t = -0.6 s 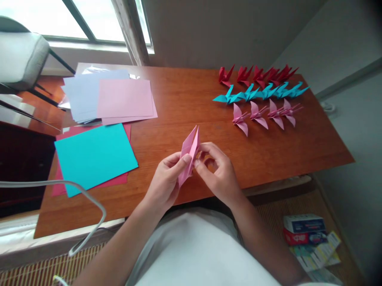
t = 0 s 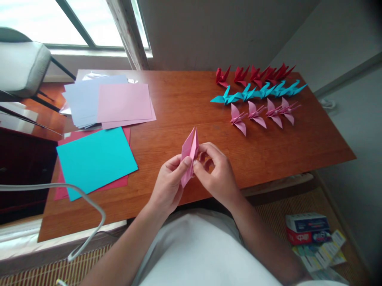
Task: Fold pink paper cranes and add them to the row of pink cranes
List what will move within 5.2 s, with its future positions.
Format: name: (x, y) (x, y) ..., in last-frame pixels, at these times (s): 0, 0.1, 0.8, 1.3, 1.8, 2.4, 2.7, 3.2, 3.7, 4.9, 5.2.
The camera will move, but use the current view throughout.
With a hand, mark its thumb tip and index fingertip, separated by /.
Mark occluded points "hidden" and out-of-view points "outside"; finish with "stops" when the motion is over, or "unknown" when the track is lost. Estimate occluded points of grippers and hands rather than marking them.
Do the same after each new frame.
partly folded pink paper crane: (189, 156) (189, 157) (192, 157) (202, 167) (187, 148) (186, 149) (191, 150) (187, 156) (186, 152) (189, 157) (190, 158)
left hand: (193, 157)/(197, 155) (193, 158)/(197, 156) (198, 161)/(197, 162) (206, 166)/(209, 173) (192, 149)/(195, 154) (188, 148)/(185, 155) (194, 150)/(192, 156) (196, 150)/(194, 155) (187, 142)/(192, 151) (191, 148)/(189, 156) (192, 151)/(192, 155)
right hand: (195, 162)/(192, 157) (195, 164)/(192, 159) (195, 158)/(196, 162) (208, 138)/(210, 152) (191, 159)/(186, 161) (190, 167)/(194, 174) (192, 160)/(193, 168) (191, 160)/(192, 172) (185, 165)/(190, 173) (206, 166)/(199, 157) (203, 166)/(192, 163)

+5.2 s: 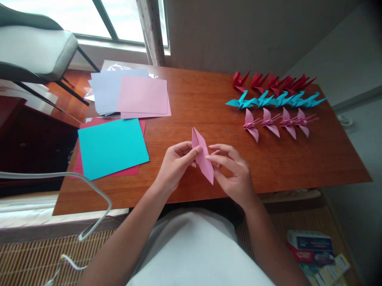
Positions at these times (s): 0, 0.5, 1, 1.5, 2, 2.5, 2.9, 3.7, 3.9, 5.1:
partly folded pink paper crane: (202, 156) (203, 156) (204, 155) (205, 155) (206, 157) (219, 168) (218, 154) (208, 153) (209, 155) (204, 151)
left hand: (206, 149)/(204, 153) (204, 147)/(204, 153) (206, 149)/(206, 153) (211, 157)/(207, 156) (209, 154)/(208, 157) (217, 172)/(220, 162) (217, 164)/(215, 172) (215, 159)/(218, 162) (218, 164)/(220, 165) (210, 155)/(216, 157)
right hand: (214, 165)/(204, 160) (214, 163)/(209, 151) (211, 157)/(209, 151) (210, 159)/(210, 159) (212, 155)/(214, 152) (222, 162)/(217, 165) (240, 133)/(237, 130) (215, 148)/(217, 148) (213, 145)/(214, 142) (208, 150)/(206, 147)

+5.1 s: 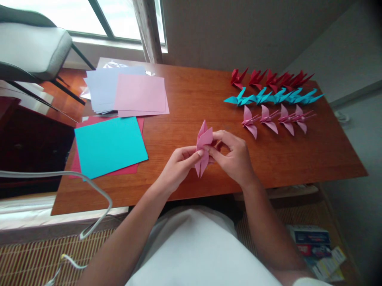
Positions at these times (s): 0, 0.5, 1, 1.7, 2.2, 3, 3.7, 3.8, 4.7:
left hand: (209, 152)/(215, 154) (205, 151)/(211, 155) (204, 150)/(209, 155) (206, 149)/(208, 154) (209, 152)/(213, 150) (202, 148)/(209, 152) (203, 147)/(205, 154) (203, 146)/(208, 151) (206, 148)/(208, 149)
right hand: (207, 147)/(204, 144) (208, 147)/(203, 148) (205, 152)/(199, 156) (207, 153)/(199, 154) (209, 146)/(205, 143) (210, 149)/(205, 150) (207, 156)/(199, 156) (211, 150)/(205, 147) (208, 145)/(206, 146)

